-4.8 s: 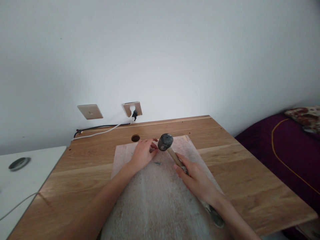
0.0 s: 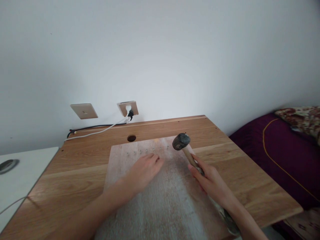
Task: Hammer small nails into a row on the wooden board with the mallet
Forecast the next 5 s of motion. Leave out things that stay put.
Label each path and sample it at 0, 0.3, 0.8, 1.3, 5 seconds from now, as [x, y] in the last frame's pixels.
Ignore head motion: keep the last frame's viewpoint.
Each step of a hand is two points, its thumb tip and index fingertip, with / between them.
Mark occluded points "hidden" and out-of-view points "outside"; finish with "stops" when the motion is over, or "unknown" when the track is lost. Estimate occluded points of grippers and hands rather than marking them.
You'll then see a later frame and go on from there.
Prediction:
rubber mallet with wooden handle: [191, 159] [200, 158] [200, 158] [199, 158] [194, 180]
pale wooden board: [155, 187] [155, 187] [155, 187] [155, 187] [219, 170]
left hand: [155, 163]/[160, 165] [174, 146]/[175, 148] [175, 146]/[174, 150] [175, 147]/[178, 143] [191, 233]/[191, 195]
right hand: [189, 164]/[186, 156] [197, 162]/[195, 155] [198, 163]/[194, 155] [196, 162]/[192, 154] unknown

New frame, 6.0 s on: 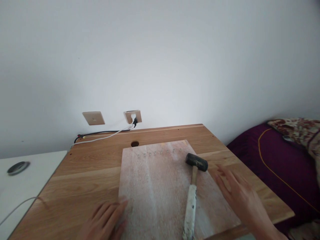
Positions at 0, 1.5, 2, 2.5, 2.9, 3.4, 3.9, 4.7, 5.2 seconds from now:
pale wooden board: [166, 186] [164, 184] [164, 184] [164, 184] [164, 184] [164, 184] [164, 184] [161, 188] [108, 193]
bunch of small nails: [155, 153] hidden hidden hidden hidden [158, 160] [162, 167] stops
right hand: [216, 178]/[211, 171] [167, 148]/[167, 153] [162, 152]/[162, 156] [167, 143]/[164, 146] [171, 148]/[167, 148] [161, 157]/[154, 156] [202, 174]/[194, 171] [210, 194]/[206, 186] [162, 211]/[155, 198]

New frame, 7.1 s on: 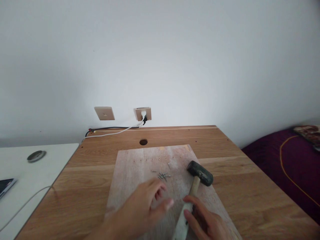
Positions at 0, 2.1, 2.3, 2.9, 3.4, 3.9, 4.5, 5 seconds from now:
rubber mallet with wooden handle: hidden hidden [107, 185] [107, 187] [100, 191] [99, 192] [121, 181] [112, 186]

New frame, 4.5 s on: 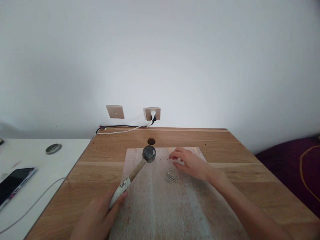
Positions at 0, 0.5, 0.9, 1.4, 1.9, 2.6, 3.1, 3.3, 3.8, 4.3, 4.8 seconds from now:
rubber mallet with wooden handle: [130, 178] [123, 182] [125, 182] [129, 181] [137, 178] [128, 181] [135, 177] [143, 174] [137, 178] [139, 181] [142, 181]
left hand: [123, 192]/[126, 194] [118, 200]/[120, 200] unknown
right hand: [174, 163]/[169, 161] [160, 159]/[156, 160] [158, 161]/[154, 162] [156, 160]/[150, 155] [177, 169]/[172, 167] [165, 159]/[159, 160] [161, 159]/[158, 157] [165, 161]/[163, 154] [178, 179]/[170, 178] [171, 159]/[166, 159] [169, 159]/[163, 157]

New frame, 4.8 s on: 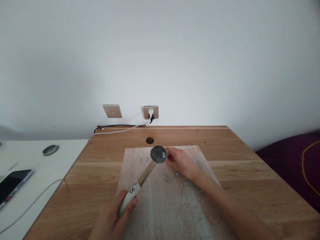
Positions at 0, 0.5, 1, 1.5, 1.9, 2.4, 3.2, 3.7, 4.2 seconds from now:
rubber mallet with wooden handle: [140, 181] [149, 173] [142, 175] [142, 174] [142, 175] [157, 171] [149, 175] [152, 172] [154, 172]
left hand: [134, 198]/[135, 204] [142, 186]/[141, 194] [137, 189]/[138, 194] [137, 189]/[138, 194] [138, 189]/[138, 195] [151, 184]/[148, 192] [144, 189]/[143, 199] [148, 187]/[145, 198] [150, 185]/[146, 197]
right hand: [168, 159]/[162, 156] [179, 168]/[176, 166] [181, 175]/[172, 175] [176, 157]/[172, 156] [175, 158]/[171, 158] [183, 161]/[181, 159] [187, 177]/[181, 180] [184, 154]/[180, 154] [182, 157]/[177, 154]

